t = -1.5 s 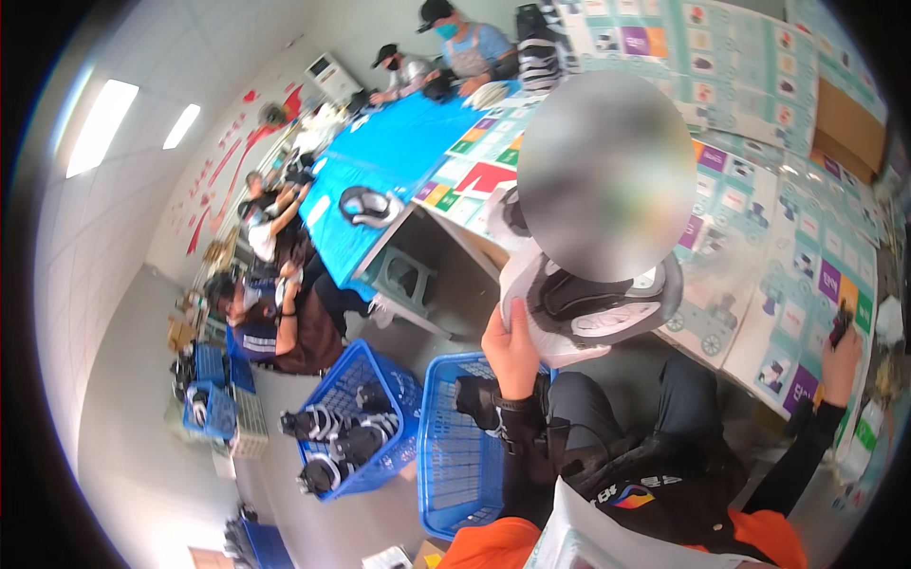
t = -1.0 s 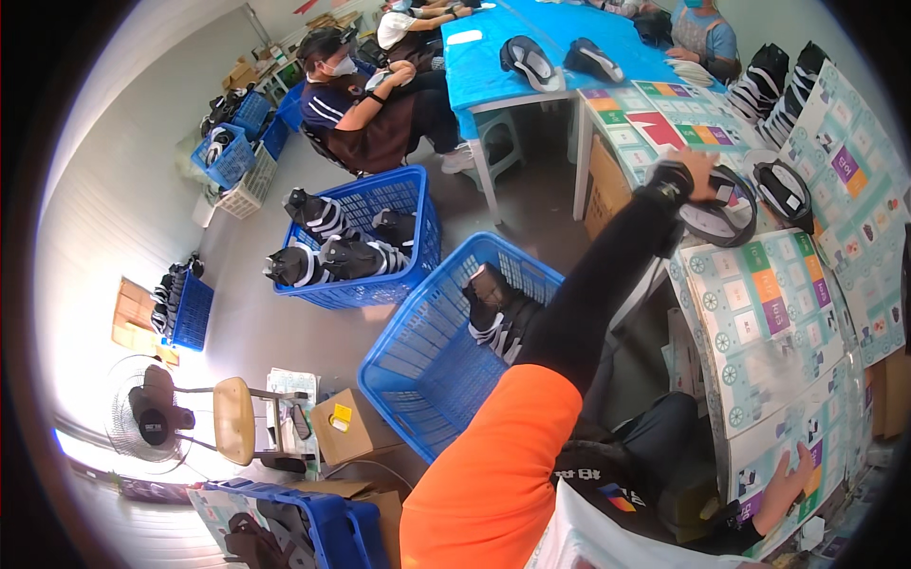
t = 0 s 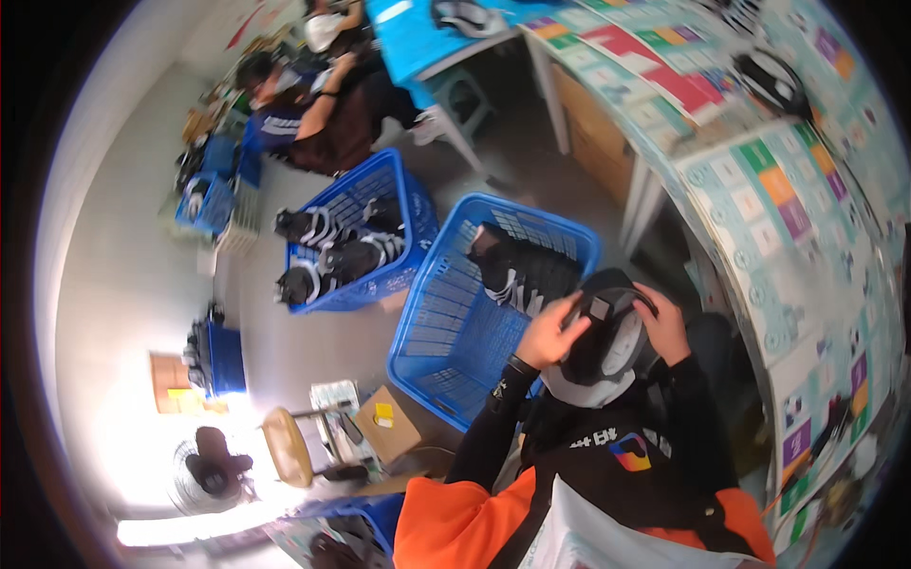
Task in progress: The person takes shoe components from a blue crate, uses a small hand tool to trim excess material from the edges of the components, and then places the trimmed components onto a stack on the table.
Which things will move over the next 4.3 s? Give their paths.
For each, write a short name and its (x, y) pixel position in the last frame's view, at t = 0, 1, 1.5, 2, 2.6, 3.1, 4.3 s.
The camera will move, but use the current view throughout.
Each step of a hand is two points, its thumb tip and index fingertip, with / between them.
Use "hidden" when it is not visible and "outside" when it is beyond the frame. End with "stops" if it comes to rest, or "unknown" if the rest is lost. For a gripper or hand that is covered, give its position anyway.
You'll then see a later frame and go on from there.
black and grey shoe upper: (601, 339) (610, 347) (697, 304) (859, 275) (852, 283) (838, 267) (813, 245)
black and red hand tool with hose: (831, 430) (831, 430) (831, 430) (837, 430) (827, 349) (822, 323) (813, 313)
left hand: (584, 321)/(579, 296) (581, 285)/(589, 293) (553, 294)/(544, 226) (823, 209)/(823, 186) (855, 250)/(850, 235) (850, 243)/(844, 218) (841, 231)/(837, 209)
right hand: (637, 301)/(638, 284) (641, 305)/(631, 304) (716, 292)/(731, 262) (833, 393)/(849, 390) (807, 360)/(811, 343) (805, 334)/(802, 329) (795, 322)/(792, 313)

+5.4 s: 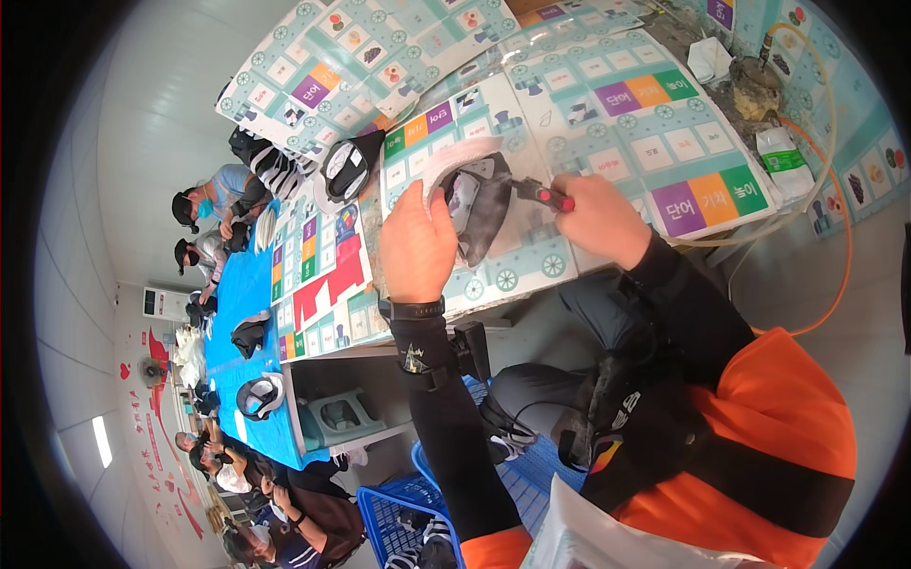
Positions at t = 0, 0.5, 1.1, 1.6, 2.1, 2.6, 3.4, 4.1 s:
black and grey shoe upper: (471, 201) (475, 198) (335, 336) (253, 332) stops
black and grey shoe upper: (350, 166) (350, 166) (350, 166) (350, 166) (358, 171) (282, 238) (527, 415) (544, 417)
black and red hand tool with hose: (545, 195) (530, 239) (642, 132) (659, 137) stops
left hand: (439, 196)/(428, 189) (440, 196)/(424, 188) (296, 397)/(305, 391) (295, 290)/(275, 289) (399, 171)/(390, 165) (279, 253)/(265, 246) (504, 404)/(485, 399) (492, 386)/(502, 383)
right hand: (562, 211)/(561, 204) (549, 253)/(544, 247) (659, 152)/(647, 114) (636, 228)/(621, 210) (632, 245)/(624, 227) (633, 234)/(622, 216) (525, 370)/(502, 367) (519, 358)/(521, 364)

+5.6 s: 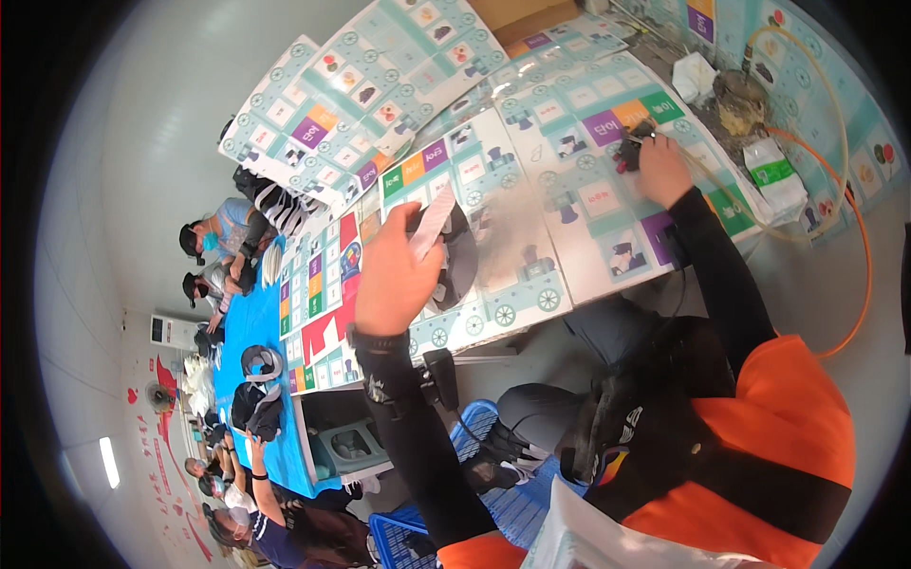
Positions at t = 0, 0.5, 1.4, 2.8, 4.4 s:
black and grey shoe upper: (446, 253) (450, 246) (436, 252) (435, 251) (246, 441)
black and red hand tool with hose: (636, 148) (502, 251) (475, 255) (477, 252) hidden
left hand: (435, 236)/(418, 208) (416, 251)/(409, 225) (410, 262)/(403, 236) (410, 258)/(401, 232) (289, 452)/(279, 445)
right hand: (645, 168)/(648, 152) (523, 266)/(517, 260) (496, 265)/(501, 264) (501, 260)/(501, 258) (589, 209)/(563, 188)

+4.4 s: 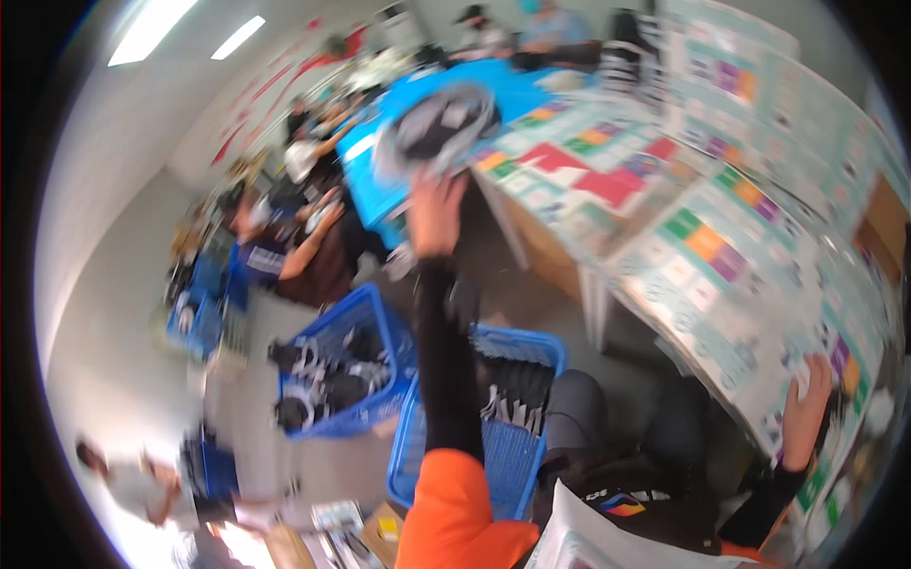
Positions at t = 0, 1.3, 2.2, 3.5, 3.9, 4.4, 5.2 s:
black and grey shoe upper: (437, 131) (483, 112) stops
left hand: (461, 185)/(455, 169) (535, 413)/(534, 416) (536, 439)/(541, 441) (475, 384)/(454, 401) (480, 392)/(471, 396) (480, 392)/(478, 393) (489, 390)/(480, 389)
right hand: (800, 388)/(810, 359) (640, 392)/(633, 380) (631, 410)/(629, 400) (529, 396)/(536, 404) (545, 393)/(559, 399) (542, 392)/(557, 399) (531, 382)/(535, 386)

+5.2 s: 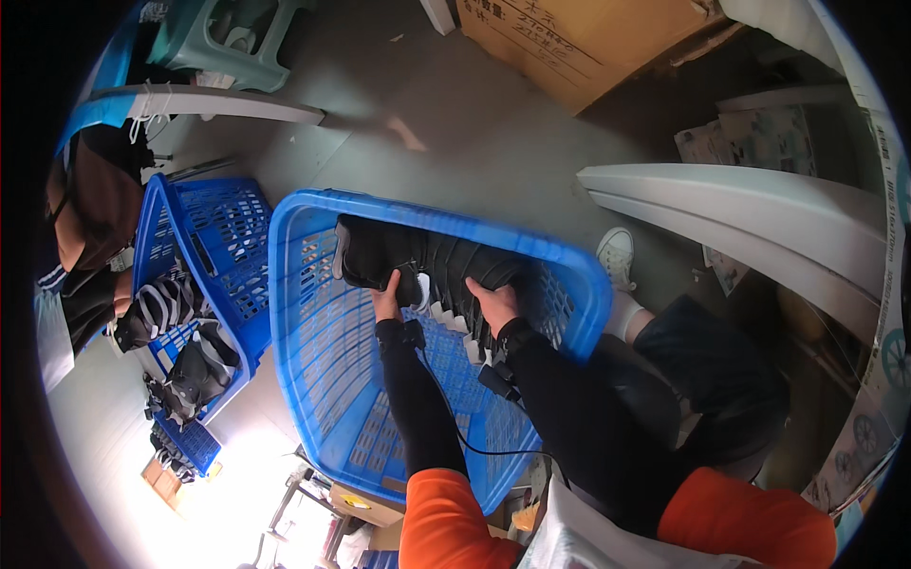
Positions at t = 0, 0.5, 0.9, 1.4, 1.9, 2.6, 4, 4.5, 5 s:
stack of black shoe uppers: (434, 273) (406, 272) (278, 373) hidden hidden hidden hidden hidden hidden
blue plastic crate: (431, 349) (431, 349) (431, 349) (431, 349) (431, 349) (431, 349) (401, 284) (426, 227) (459, 456)
left hand: (399, 272)/(384, 263) (376, 297)/(365, 286) (262, 408)/(257, 387) unknown
right hand: (470, 274)/(478, 271) (452, 306)/(466, 283) (443, 472)/(429, 401) unknown

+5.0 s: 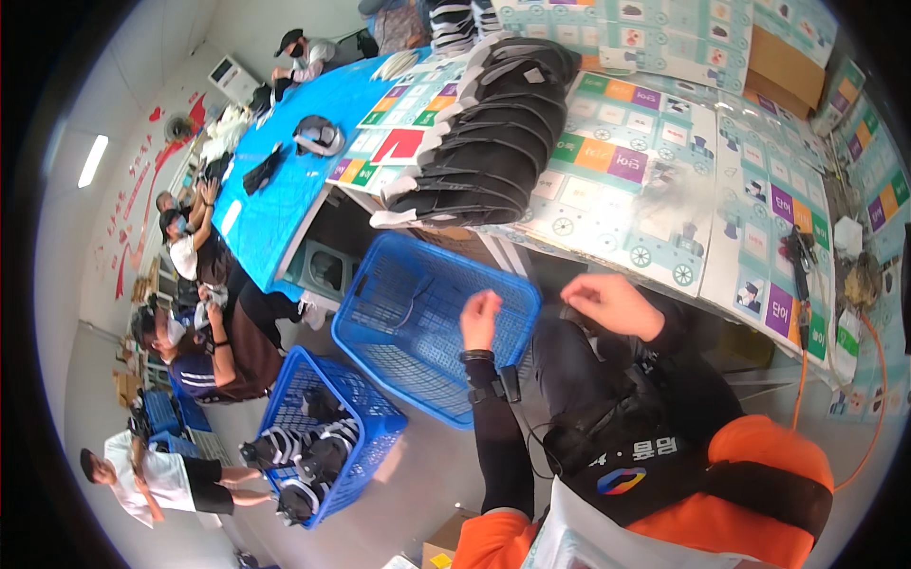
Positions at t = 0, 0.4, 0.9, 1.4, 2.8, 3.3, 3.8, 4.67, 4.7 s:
black and grey shoe upper: hidden (436, 207) (455, 335) (550, 398) (551, 392) (560, 392) (565, 400) (559, 333) (564, 336)
left hand: (490, 295)/(493, 292) (459, 196)/(474, 206) (428, 370)/(447, 354) (521, 377)/(500, 357) (503, 364)/(501, 345) (503, 360)/(503, 361) (541, 349)/(533, 321) (552, 283)/(565, 277) (561, 283)/(575, 277)
right hand: (573, 302)/(566, 297) (485, 200)/(478, 173) (515, 364)/(486, 298) (553, 348)/(538, 335) (549, 331)/(549, 336) (558, 342)/(557, 346) (572, 347)/(543, 328) (625, 248)/(621, 227) (627, 249)/(623, 227)

